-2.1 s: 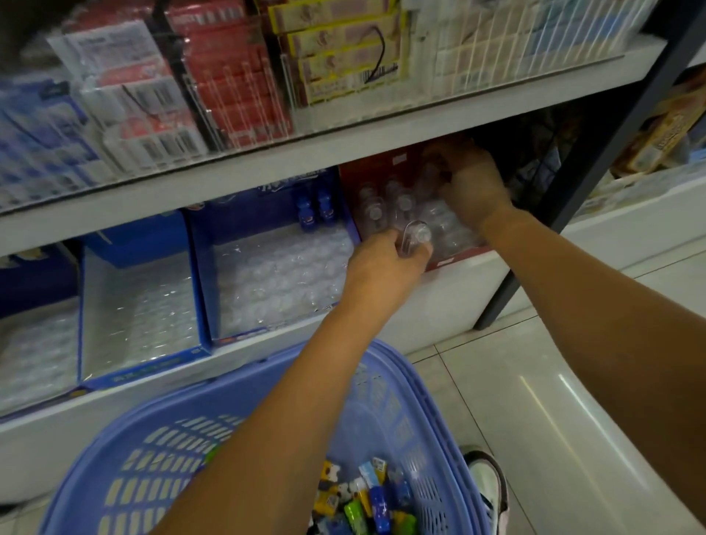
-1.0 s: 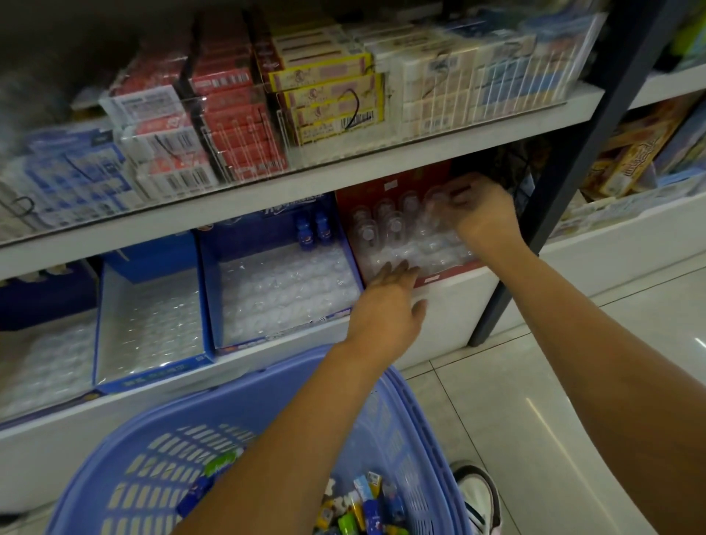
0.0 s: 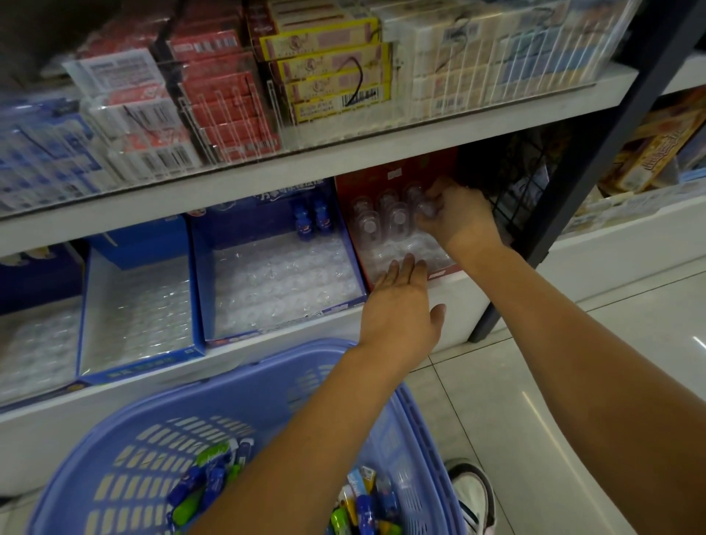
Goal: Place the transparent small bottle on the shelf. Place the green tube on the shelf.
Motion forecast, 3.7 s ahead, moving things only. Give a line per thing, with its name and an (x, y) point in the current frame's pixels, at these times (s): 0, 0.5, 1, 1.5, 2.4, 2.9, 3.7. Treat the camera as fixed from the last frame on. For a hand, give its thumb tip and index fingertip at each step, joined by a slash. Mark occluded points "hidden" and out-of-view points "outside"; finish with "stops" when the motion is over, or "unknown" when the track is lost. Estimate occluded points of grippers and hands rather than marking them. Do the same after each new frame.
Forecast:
pink and blue tube: hidden hidden hidden hidden (174, 297) (158, 247) (155, 256)
green and blue tube: hidden hidden hidden (308, 454) (205, 298) (215, 312) (188, 298)
left hand: (440, 298)/(420, 251) (300, 417)/(288, 443) outside/(278, 514) (299, 517)/(300, 485) (109, 336)/(132, 354) (120, 333)/(136, 347) (89, 335)/(102, 341)
right hand: (418, 212)/(430, 196) (299, 396)/(332, 391) (352, 494)/(350, 475) (355, 504)/(361, 494) (188, 293)/(193, 277) (150, 233)/(160, 225) (88, 367)/(96, 339)

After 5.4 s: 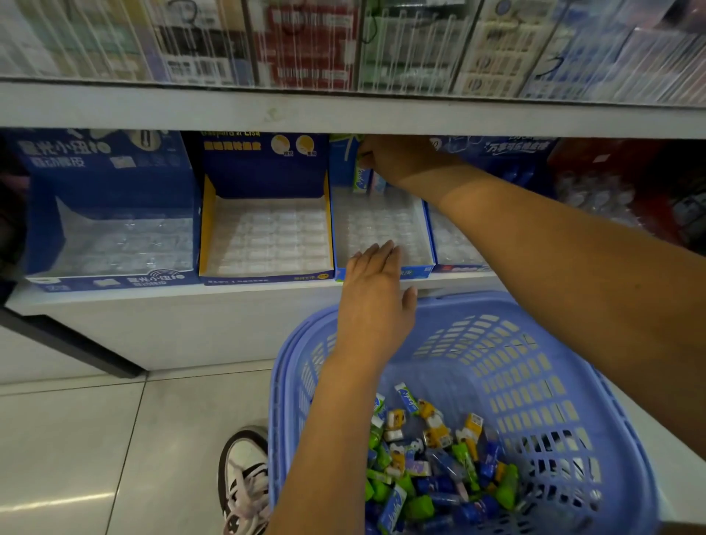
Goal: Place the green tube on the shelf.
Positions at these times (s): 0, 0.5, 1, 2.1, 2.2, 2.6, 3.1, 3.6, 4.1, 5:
green and blue tube: (407, 398) (407, 398) (407, 398) (410, 384) (425, 378) (462, 352) (417, 189) (342, 163) (346, 165) (348, 169)
green and blue tube: hidden hidden hidden (380, 400) (378, 397) (406, 360) (391, 245) (385, 243) (383, 243) (378, 227)
left hand: (413, 277)/(395, 233) (413, 290)/(403, 255) (416, 289)/(405, 249) (383, 408)/(372, 415) (379, 411)/(375, 411) (404, 377)/(400, 387) (392, 260)/(383, 257) (383, 253)/(374, 258) (384, 250)/(374, 255) (375, 239)/(376, 235)

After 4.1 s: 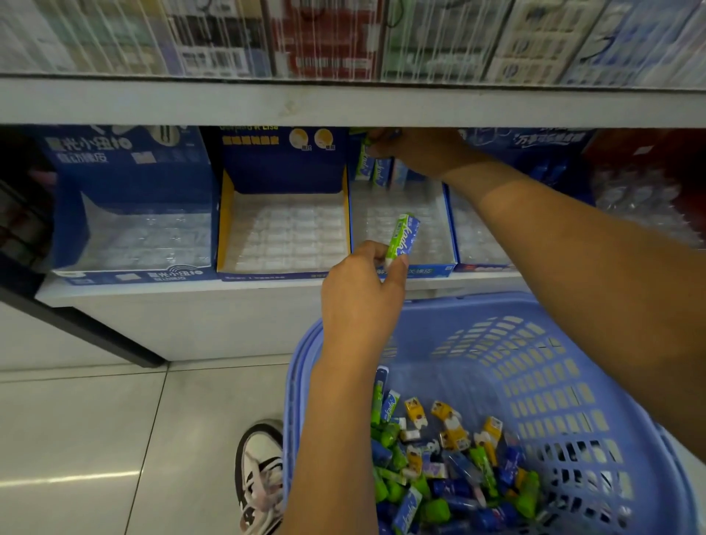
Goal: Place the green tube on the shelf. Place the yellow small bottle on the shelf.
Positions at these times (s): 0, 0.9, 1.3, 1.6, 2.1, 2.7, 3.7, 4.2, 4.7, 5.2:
green and blue tube: (402, 240) (398, 225) (366, 166) (366, 167) (363, 174) stops
yellow small bottle with white cap: hidden hidden hidden hidden hidden hidden (466, 380) (413, 268) (336, 183) (248, 185)
yellow small bottle with white cap: hidden hidden hidden hidden hidden hidden (449, 379) (346, 264) (304, 251) (281, 245)
left hand: (403, 249)/(393, 253) (394, 237)/(395, 233) (416, 274)/(402, 239) (416, 274)/(403, 239) (416, 274)/(404, 238) (429, 417)/(427, 415) (456, 368)/(452, 379) (340, 263)/(347, 266) (312, 242)/(302, 250) (278, 244)/(284, 246)
right hand: (367, 152)/(369, 143) (402, 205)/(399, 196) (370, 160)/(368, 153) (370, 155)/(370, 147) (369, 167)/(372, 164) (472, 410)/(470, 381) (449, 402)/(448, 377) (405, 273)/(405, 268) (331, 181)/(333, 160) (246, 184)/(246, 169)

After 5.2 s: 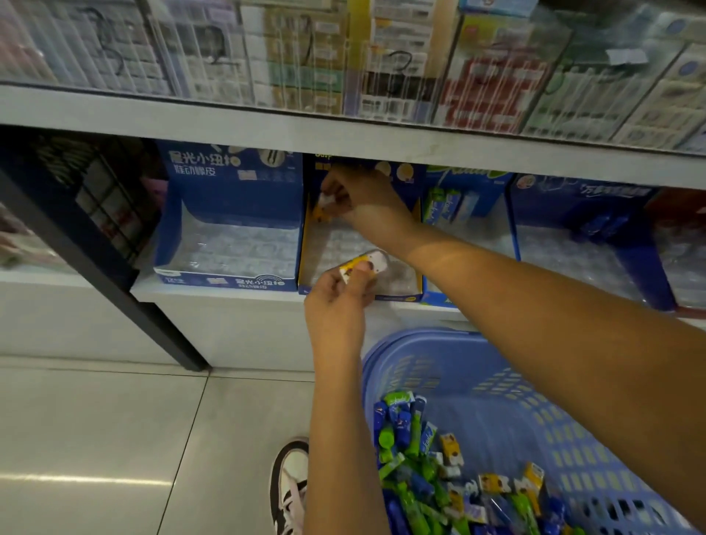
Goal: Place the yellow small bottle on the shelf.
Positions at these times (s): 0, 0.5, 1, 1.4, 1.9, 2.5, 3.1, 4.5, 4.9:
yellow small bottle with white cap: (363, 266) (349, 267) (359, 214) (350, 212) stops
yellow small bottle with white cap: hidden hidden hidden hidden hidden (484, 482) (520, 375) (324, 218) (323, 219)
yellow small bottle with white cap: hidden hidden hidden hidden hidden (452, 459) (478, 394) (323, 259) (343, 241)
left hand: (361, 265)/(364, 266) (344, 266)/(353, 263) (364, 272)/(354, 249) (372, 289)/(372, 278) (446, 360)/(446, 381) (450, 450)/(447, 444) (483, 396)/(478, 400) (323, 258)/(328, 252) (348, 249)/(342, 238)
right hand: (329, 206)/(329, 192) (330, 202)/(329, 185) (360, 199)/(362, 188) (349, 202)/(346, 190) (466, 354)/(469, 360) (489, 484)/(487, 467) (503, 381)/(508, 390) (321, 213)/(325, 206) (354, 233)/(352, 218)

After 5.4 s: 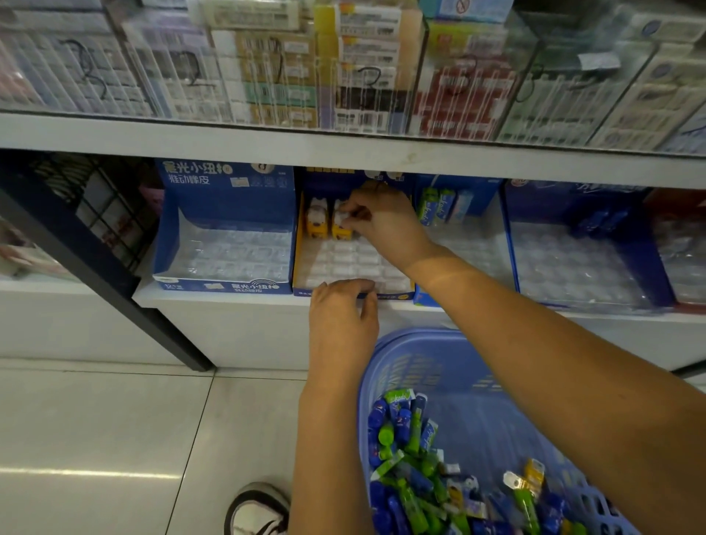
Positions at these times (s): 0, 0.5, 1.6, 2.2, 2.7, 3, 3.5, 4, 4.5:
yellow small bottle with white cap: hidden hidden (510, 406) (456, 288) (321, 230) (314, 231) stops
yellow small bottle with white cap: hidden hidden (500, 423) (371, 278) (290, 281) (288, 285) (300, 276) (346, 232) (340, 233)
left hand: (367, 288)/(373, 279) (452, 357)/(449, 377) (504, 404)/(505, 411) (361, 267)/(383, 276) (284, 276)/(295, 279) (280, 279)/(294, 280) (294, 273)/(307, 271) (367, 290)/(355, 269) (367, 286)/(360, 270)
right hand: (345, 219)/(347, 210) (496, 387)/(513, 400) (504, 424)/(502, 416) (457, 265)/(420, 275) (319, 218)/(311, 211) (306, 221)/(304, 208) (313, 220)/(315, 215) (350, 229)/(351, 217) (345, 228)/(344, 210)

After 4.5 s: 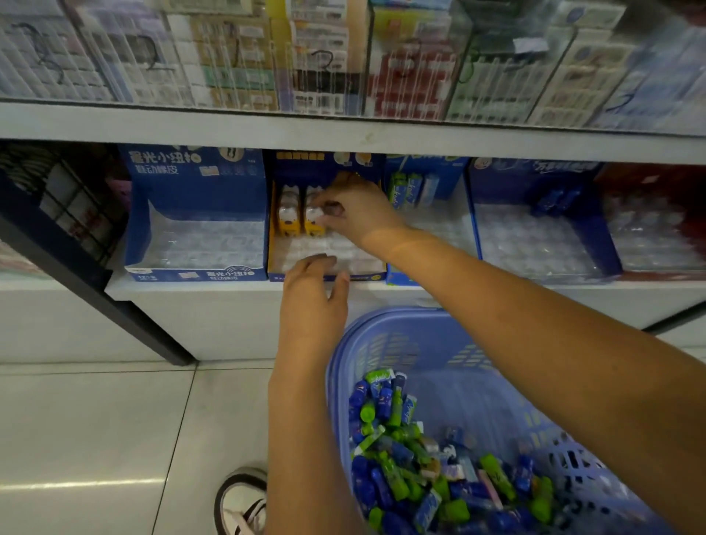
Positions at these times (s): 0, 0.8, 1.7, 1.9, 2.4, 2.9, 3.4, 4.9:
yellow small bottle with white cap: hidden hidden (445, 300) (384, 232) (288, 226) stops
yellow small bottle with white cap: hidden hidden (391, 319) (329, 282) (257, 283) (280, 261) (320, 220) (296, 231)
left hand: (342, 268)/(335, 253) (442, 466)/(432, 449) (421, 315)/(425, 324) (344, 260)/(357, 269) (235, 270)/(260, 268) (274, 260)/(282, 253) (338, 280)/(315, 258) (385, 394)/(370, 384)
right hand: (319, 214)/(317, 197) (435, 440)/(429, 436) (459, 300)/(448, 272) (391, 233)/(397, 213) (291, 221)/(282, 205) (280, 215)/(283, 202) (322, 218)/(319, 202) (406, 396)/(385, 381)

